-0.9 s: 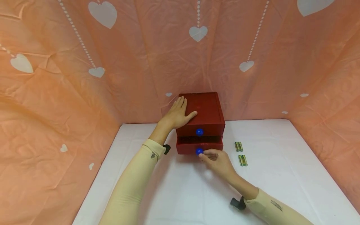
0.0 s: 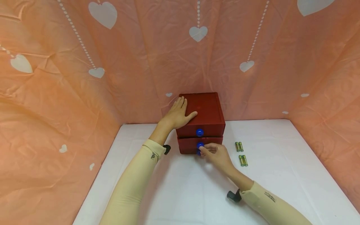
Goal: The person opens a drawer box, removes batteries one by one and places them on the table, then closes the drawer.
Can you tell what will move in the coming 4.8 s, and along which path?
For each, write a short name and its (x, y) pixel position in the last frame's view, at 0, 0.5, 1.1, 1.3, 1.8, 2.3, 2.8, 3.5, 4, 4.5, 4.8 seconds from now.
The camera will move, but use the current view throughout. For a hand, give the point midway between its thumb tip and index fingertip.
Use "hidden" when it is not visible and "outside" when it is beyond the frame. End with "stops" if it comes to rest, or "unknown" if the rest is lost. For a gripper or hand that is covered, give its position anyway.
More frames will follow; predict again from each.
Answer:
right hand: (198, 149) (199, 148) (199, 147) (199, 149) (200, 155) (199, 156) (197, 157) stops

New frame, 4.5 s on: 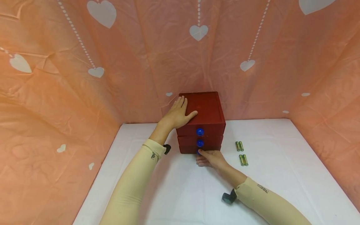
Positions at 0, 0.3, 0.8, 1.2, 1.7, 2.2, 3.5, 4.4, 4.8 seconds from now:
red drawer with blue knob: (200, 150) (200, 151) (200, 153) (200, 154) (200, 157) (200, 160) (201, 166) stops
right hand: (196, 154) (196, 155) (197, 159) (197, 162) (197, 168) (197, 174) (199, 190) (199, 197) (201, 200)

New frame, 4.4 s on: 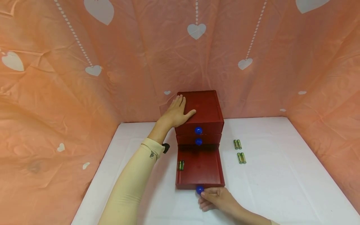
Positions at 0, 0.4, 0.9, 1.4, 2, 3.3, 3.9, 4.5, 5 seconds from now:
right hand: (198, 196) (199, 199) (198, 201) (196, 190) (195, 171) (180, 163) (180, 164) stops

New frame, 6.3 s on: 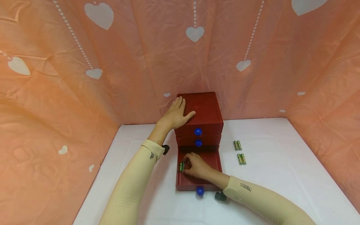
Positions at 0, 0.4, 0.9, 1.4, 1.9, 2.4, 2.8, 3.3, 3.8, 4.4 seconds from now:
dark green battery: (183, 167) (184, 166) (186, 163) (191, 164) (197, 163) (203, 163) (207, 163) (216, 163) (224, 165) (234, 166)
right hand: (181, 168) (182, 167) (184, 165) (188, 165) (195, 165) (200, 165) (206, 165) (213, 164) (221, 166) (231, 168)

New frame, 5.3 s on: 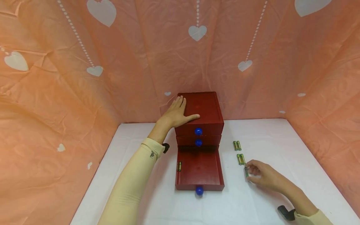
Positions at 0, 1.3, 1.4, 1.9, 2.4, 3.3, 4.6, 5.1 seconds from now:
right hand: (244, 175) (244, 176) (244, 176) (236, 168) (219, 164) (195, 165) (182, 166) (180, 167)

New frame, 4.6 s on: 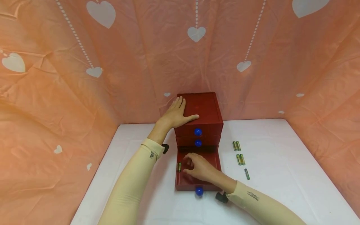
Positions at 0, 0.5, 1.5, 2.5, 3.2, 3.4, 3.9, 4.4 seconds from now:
green and gold battery: (179, 167) (179, 167) (180, 167) (181, 168) (185, 165) (187, 164) (193, 164) (200, 162)
right hand: (181, 166) (179, 168) (178, 169) (179, 169) (182, 166) (184, 166) (191, 166) (197, 165)

